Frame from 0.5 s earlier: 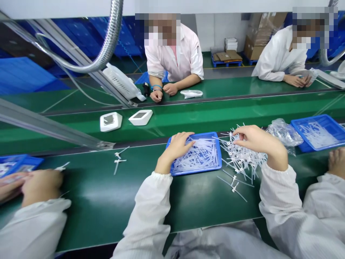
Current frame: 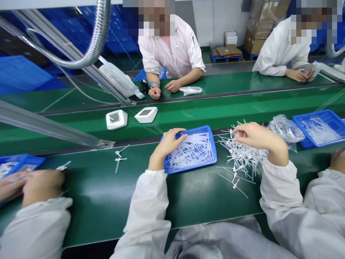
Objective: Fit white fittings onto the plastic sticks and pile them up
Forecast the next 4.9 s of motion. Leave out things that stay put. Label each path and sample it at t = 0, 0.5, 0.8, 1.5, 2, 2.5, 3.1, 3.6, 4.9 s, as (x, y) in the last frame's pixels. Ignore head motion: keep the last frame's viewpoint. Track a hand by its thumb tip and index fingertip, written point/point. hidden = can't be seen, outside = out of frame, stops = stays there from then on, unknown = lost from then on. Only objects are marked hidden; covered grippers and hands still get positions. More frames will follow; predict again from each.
white fitting with attached tube: (119, 160) (119, 160) (119, 160) (124, 159) (174, 123) (198, 133) (196, 132) (198, 132) (201, 131)
thin translucent plastic stick: hidden hidden hidden (206, 149) (219, 142) (232, 129) (228, 128) (226, 120) (225, 124)
left hand: (187, 135)/(187, 131) (191, 138)/(191, 131) (201, 134)/(199, 124) (134, 155)/(136, 154) (184, 118)/(184, 120) (210, 132)/(209, 132) stops
right hand: (235, 139)/(233, 137) (228, 142)/(228, 141) (212, 155)/(209, 152) (209, 153)/(209, 155) (209, 135)/(207, 132) (212, 126)/(217, 125) (217, 121)/(225, 127) (213, 124)/(217, 122) (209, 127)/(218, 126)

